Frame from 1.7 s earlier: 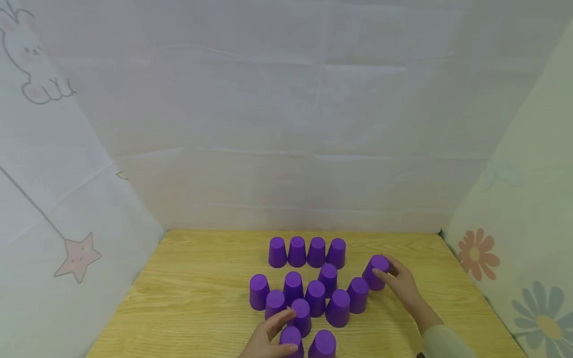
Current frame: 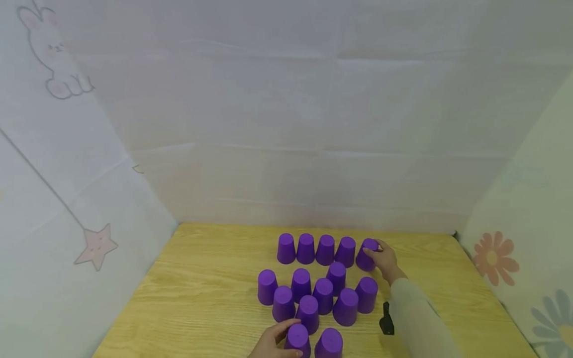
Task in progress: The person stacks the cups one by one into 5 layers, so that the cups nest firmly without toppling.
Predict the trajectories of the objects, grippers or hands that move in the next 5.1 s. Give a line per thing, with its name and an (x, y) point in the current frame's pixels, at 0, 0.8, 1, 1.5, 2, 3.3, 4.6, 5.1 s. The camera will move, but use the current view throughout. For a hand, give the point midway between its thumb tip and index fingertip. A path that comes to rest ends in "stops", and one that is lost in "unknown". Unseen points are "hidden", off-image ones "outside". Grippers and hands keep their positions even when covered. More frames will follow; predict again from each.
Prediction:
purple plastic cup: (298, 341) (298, 343) (298, 343) (296, 341) (292, 339) (293, 317) (307, 270) (310, 254)
left hand: (294, 336) (294, 339) (294, 339) (291, 336) (287, 333) (288, 306) (304, 259) (306, 245)
right hand: (362, 245) (361, 246) (362, 246) (366, 245) (378, 250) (384, 295) (349, 330) (337, 335)

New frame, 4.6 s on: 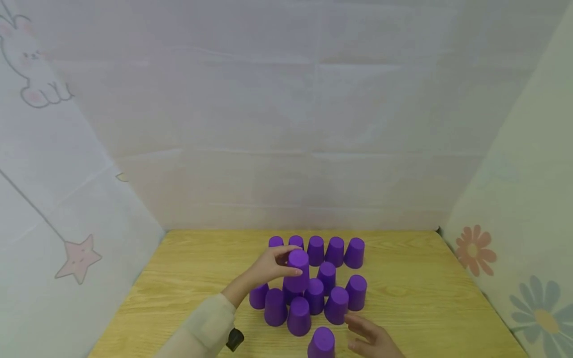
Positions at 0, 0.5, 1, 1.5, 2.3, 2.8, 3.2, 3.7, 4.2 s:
purple plastic cup: (297, 271) (300, 255) (300, 241) (302, 233) (306, 230) stops
left hand: (294, 261) (296, 246) (297, 232) (299, 224) (301, 221) (303, 222) (303, 221) (302, 221) (298, 220)
right hand: (341, 328) (329, 334) (319, 337) (315, 338) stops

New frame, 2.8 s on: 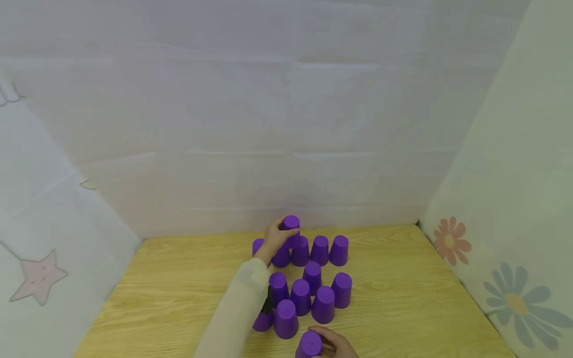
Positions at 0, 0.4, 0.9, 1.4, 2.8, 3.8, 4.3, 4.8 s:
purple plastic cup: (309, 346) (310, 346) (310, 346) (309, 345) (324, 332) (331, 292) (331, 268) (329, 246)
left hand: (287, 223) (287, 222) (286, 222) (282, 221) (262, 240) (271, 283) (280, 297) (287, 304)
right hand: (303, 342) (304, 341) (304, 341) (302, 341) (317, 321) (326, 282) (325, 259) (321, 237)

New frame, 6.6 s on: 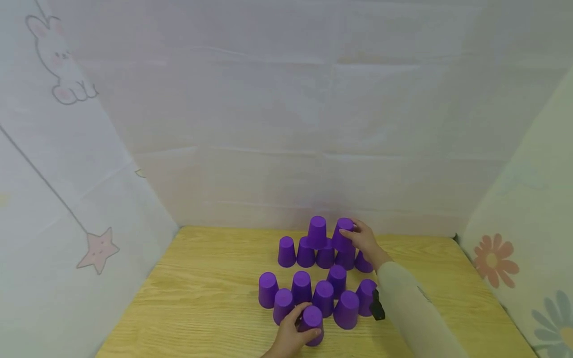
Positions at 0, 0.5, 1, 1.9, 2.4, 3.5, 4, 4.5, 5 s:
purple plastic cup: (312, 325) (312, 325) (313, 326) (310, 326) (310, 324) (303, 279) (294, 252) (292, 241) (291, 232)
left hand: (308, 318) (309, 319) (310, 319) (307, 318) (306, 315) (299, 269) (292, 243) (289, 231) (287, 223)
right hand: (336, 225) (334, 224) (338, 223) (350, 233) (359, 247) (362, 281) (359, 287) stops

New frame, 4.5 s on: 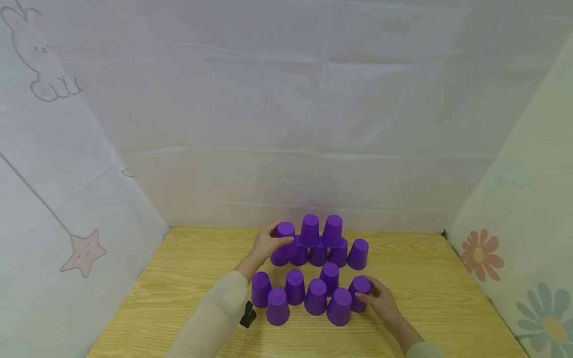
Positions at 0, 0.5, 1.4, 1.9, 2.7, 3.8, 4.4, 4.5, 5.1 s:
purple plastic cup: (359, 293) (359, 294) (360, 295) (361, 294) (365, 285) (364, 253) (363, 244) (363, 243) (360, 236)
left hand: (282, 230) (280, 222) (286, 221) (283, 221) (274, 222) (262, 259) (256, 273) (255, 275) (255, 278)
right hand: (351, 285) (352, 285) (352, 286) (353, 285) (359, 275) (359, 245) (356, 235) (356, 233) (352, 227)

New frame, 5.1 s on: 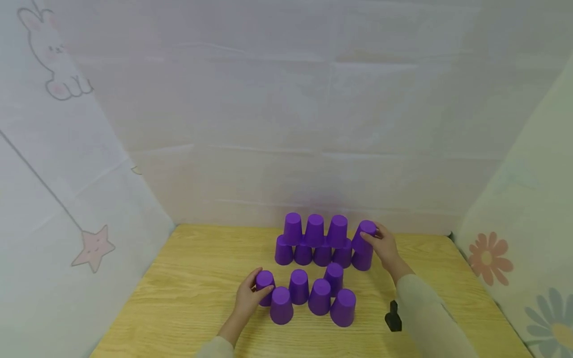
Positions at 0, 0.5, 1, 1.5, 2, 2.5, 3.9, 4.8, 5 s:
purple plastic cup: (265, 287) (265, 288) (265, 288) (265, 287) (264, 288) (260, 281) (260, 232) (281, 209) (290, 205)
left hand: (260, 277) (260, 278) (260, 279) (261, 279) (259, 279) (255, 272) (255, 223) (276, 199) (284, 195)
right hand: (357, 227) (355, 225) (355, 224) (355, 225) (362, 226) (361, 232) (342, 274) (334, 288) (336, 290)

